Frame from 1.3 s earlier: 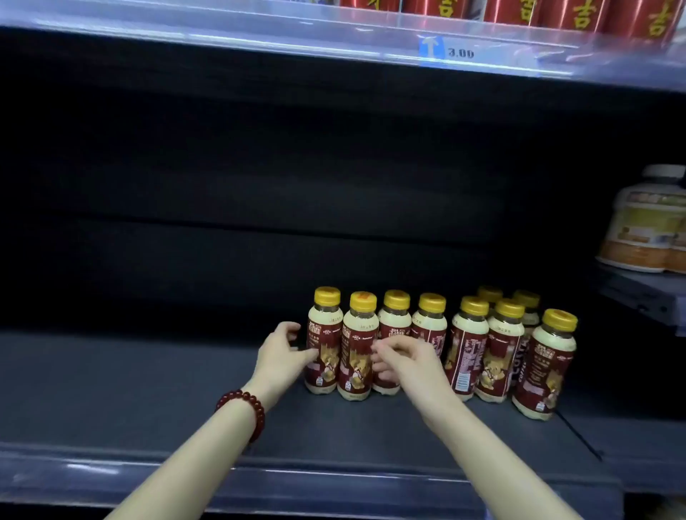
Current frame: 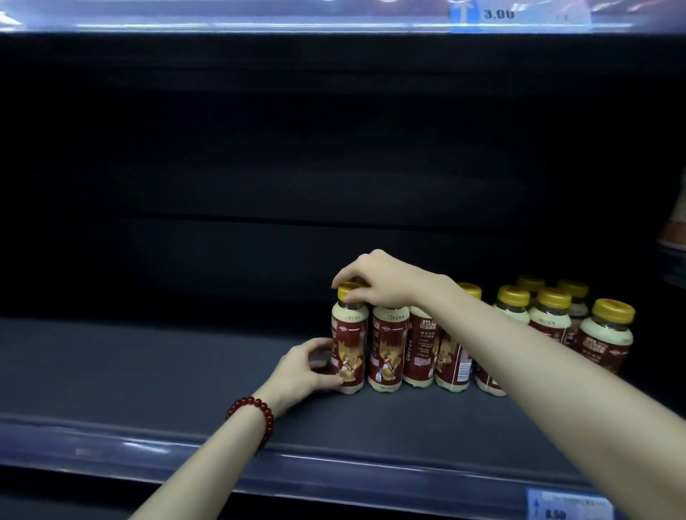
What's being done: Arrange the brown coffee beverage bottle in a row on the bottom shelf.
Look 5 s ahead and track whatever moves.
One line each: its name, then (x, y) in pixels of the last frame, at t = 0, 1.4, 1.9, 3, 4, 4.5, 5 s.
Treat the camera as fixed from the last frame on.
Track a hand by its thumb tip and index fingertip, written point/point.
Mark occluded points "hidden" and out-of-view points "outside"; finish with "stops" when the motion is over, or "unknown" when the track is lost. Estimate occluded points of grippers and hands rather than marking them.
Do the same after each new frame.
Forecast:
brown Costa coffee bottle with yellow cap: (388, 342) (388, 342) (388, 342) (400, 349) (387, 351) stops
brown Costa coffee bottle with yellow cap: (421, 341) (421, 341) (421, 341) (421, 341) (421, 341) (426, 338) (443, 359)
brown Costa coffee bottle with yellow cap: (457, 343) (457, 343) (457, 343) (457, 343) (457, 343) (457, 343) (482, 345)
left hand: (346, 386)/(336, 344) (359, 392)/(344, 348) (347, 393)/(346, 349) (404, 370)/(384, 363) (370, 345)/(375, 353) (453, 309)/(437, 294) (465, 326)/(461, 302)
right hand: (343, 297)/(331, 285) (359, 304)/(332, 294) (354, 306)/(334, 275) (376, 307)/(408, 299) (381, 308)/(381, 276) (487, 299)/(480, 285) (476, 309)/(467, 289)

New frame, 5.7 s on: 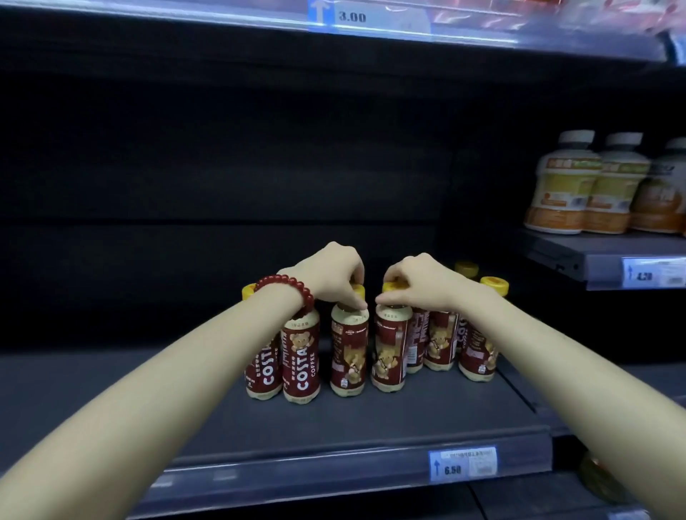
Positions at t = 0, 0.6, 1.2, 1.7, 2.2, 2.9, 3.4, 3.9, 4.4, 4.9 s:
brown Costa coffee bottle with yellow cap: (391, 338) (386, 341) (387, 341) (390, 342) (377, 343) stops
brown Costa coffee bottle with yellow cap: (442, 327) (442, 327) (442, 327) (442, 327) (442, 327) (442, 327) (453, 321) (460, 335) stops
left hand: (369, 304)/(359, 285) (364, 298)/(354, 279) (366, 301)/(337, 285) (355, 305)/(363, 280) (359, 304)/(353, 286) (418, 276)/(410, 261) (438, 286)/(409, 272) (428, 299)/(432, 278) (440, 300)/(416, 284) (436, 302)/(417, 282)
right hand: (373, 298)/(386, 290) (371, 299)/(371, 278) (365, 297)/(387, 289) (377, 300)/(373, 278) (361, 296)/(365, 283) (431, 269)/(430, 263) (431, 281)/(443, 276) (447, 294)/(434, 281) (449, 302)/(443, 287) (447, 304)/(444, 292)

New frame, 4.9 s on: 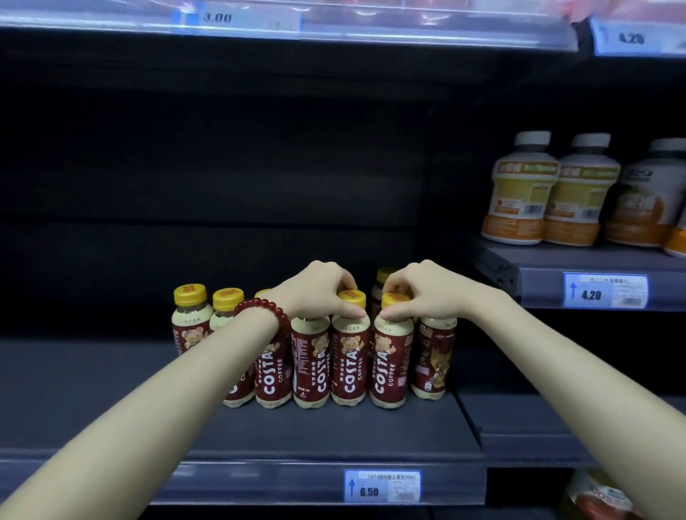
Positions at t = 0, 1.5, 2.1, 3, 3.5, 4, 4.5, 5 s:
brown Costa coffee bottle with yellow cap: (391, 351) (396, 353) (395, 353) (397, 350) (395, 351) (399, 356) (402, 360) (412, 385)
brown Costa coffee bottle with yellow cap: (434, 346) (437, 350) (439, 350) (432, 350) (431, 351) (439, 359) (444, 364) (458, 386)
left hand: (368, 312)/(359, 289) (398, 262)/(390, 263) (423, 312)/(410, 296) (415, 372)/(408, 345) (403, 363)/(381, 351) (403, 370)/(382, 350) (421, 387)/(396, 360) (434, 421)/(401, 374)
right hand: (377, 314)/(383, 301) (430, 294)/(452, 306) (425, 306)/(436, 292) (424, 386)/(440, 341) (423, 383)/(430, 348) (431, 392)/(436, 359) (436, 399)/(439, 362) (448, 433)/(451, 387)

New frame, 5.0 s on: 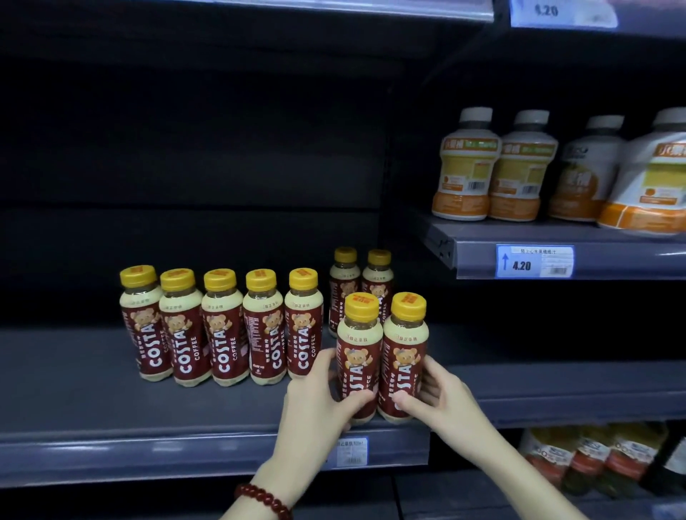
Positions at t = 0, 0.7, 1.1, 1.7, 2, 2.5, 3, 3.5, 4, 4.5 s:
brown Costa coffee bottle with yellow cap: (185, 328) (185, 328) (185, 328) (185, 328) (185, 328) (185, 328) (185, 328) (185, 328) (185, 326) (165, 354)
brown Costa coffee bottle with yellow cap: (225, 327) (225, 327) (225, 327) (225, 327) (225, 327) (225, 327) (225, 327) (225, 327) (229, 325) (213, 352)
brown Costa coffee bottle with yellow cap: (265, 327) (265, 327) (265, 325) (252, 356) (254, 359) stops
brown Costa coffee bottle with yellow cap: (303, 325) (303, 325) (304, 325) (297, 361) (301, 358) stops
left hand: (377, 389)/(349, 347) (267, 350)/(255, 341) (274, 344)/(256, 346) (256, 379)/(246, 371) (257, 381)/(246, 358) (260, 378)/(252, 359) (264, 379)/(256, 359) (188, 361)/(180, 348) (195, 339)/(171, 345) (170, 374)/(150, 373)
right hand: (391, 401)/(396, 357) (274, 368)/(299, 329) (290, 344)/(310, 319) (279, 383)/(305, 345) (286, 377)/(309, 348) (289, 375)/(320, 345) (287, 385)/(320, 386) (153, 419)/(185, 359) (209, 341)/(241, 317) (190, 367)/(223, 341)

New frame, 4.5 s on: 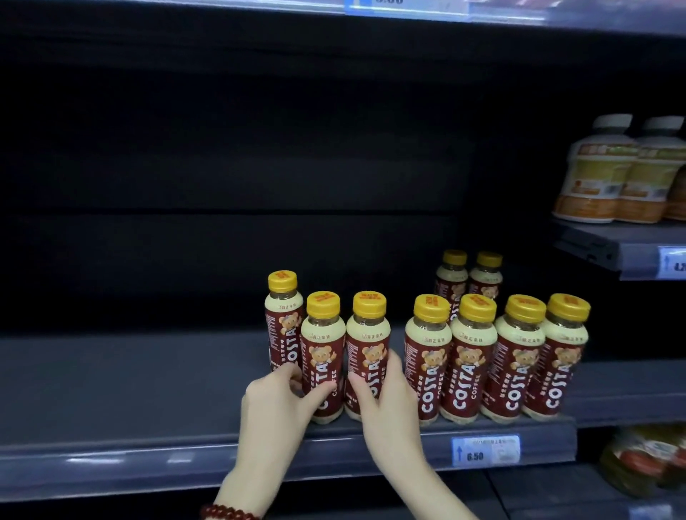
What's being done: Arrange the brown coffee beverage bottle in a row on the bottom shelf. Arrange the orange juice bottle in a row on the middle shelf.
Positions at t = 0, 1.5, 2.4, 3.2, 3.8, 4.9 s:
brown Costa coffee bottle with yellow cap: (284, 326) (284, 326) (291, 343) (291, 365) stops
brown Costa coffee bottle with yellow cap: (323, 357) (337, 361) stops
brown Costa coffee bottle with yellow cap: (367, 355) (382, 362) (382, 353) stops
left hand: (337, 377)/(309, 376) (350, 391)/(326, 379) (307, 372)/(293, 340) (302, 402)/(295, 363) (287, 360)/(251, 303) (648, 309)/(666, 279)
right hand: (351, 369)/(371, 344) (362, 367)/(400, 363) (300, 403)/(299, 384) (321, 417)/(314, 410) (347, 403)/(341, 398) (647, 302)/(646, 301)

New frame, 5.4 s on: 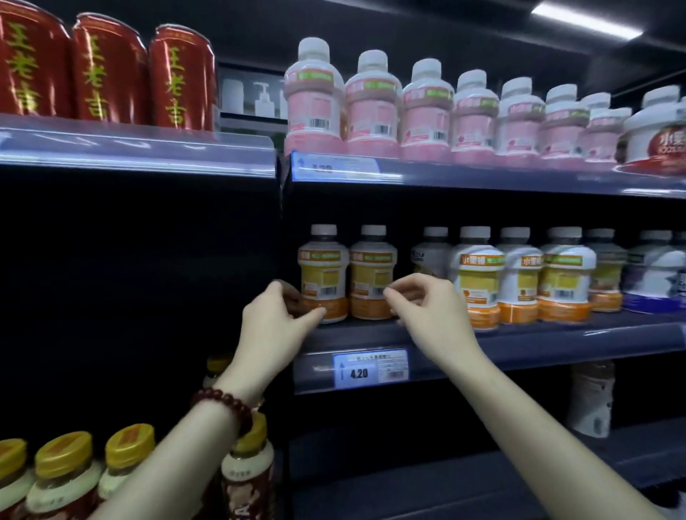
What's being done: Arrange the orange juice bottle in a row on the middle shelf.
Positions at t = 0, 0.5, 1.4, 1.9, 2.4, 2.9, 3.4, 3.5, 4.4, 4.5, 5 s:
white and orange juice bottle: (323, 274) (325, 274) (327, 279) (328, 280) (330, 283) (328, 282) (328, 282) (327, 281) (328, 283) (328, 282) (341, 283)
white and orange juice bottle: (372, 273) (375, 272) (382, 276) (384, 278) (392, 282) (390, 282) (389, 281) (387, 280) (389, 282) (390, 281) (396, 281)
left hand: (326, 307)/(303, 294) (344, 286)/(306, 281) (345, 301)/(313, 288) (362, 295)/(310, 282) (343, 307)/(310, 272) (348, 305)/(312, 279) (355, 308)/(306, 270) (355, 313)/(304, 269) (373, 311)/(299, 279) (364, 310)/(291, 267) (467, 321)/(455, 284)
right hand: (384, 287)/(384, 289) (364, 284)/(386, 279) (372, 288)/(397, 294) (363, 287)/(395, 277) (380, 296)/(395, 275) (367, 300)/(393, 280) (357, 300)/(387, 278) (363, 303)/(394, 279) (382, 303)/(382, 283) (381, 302)/(384, 283) (472, 294)/(470, 278)

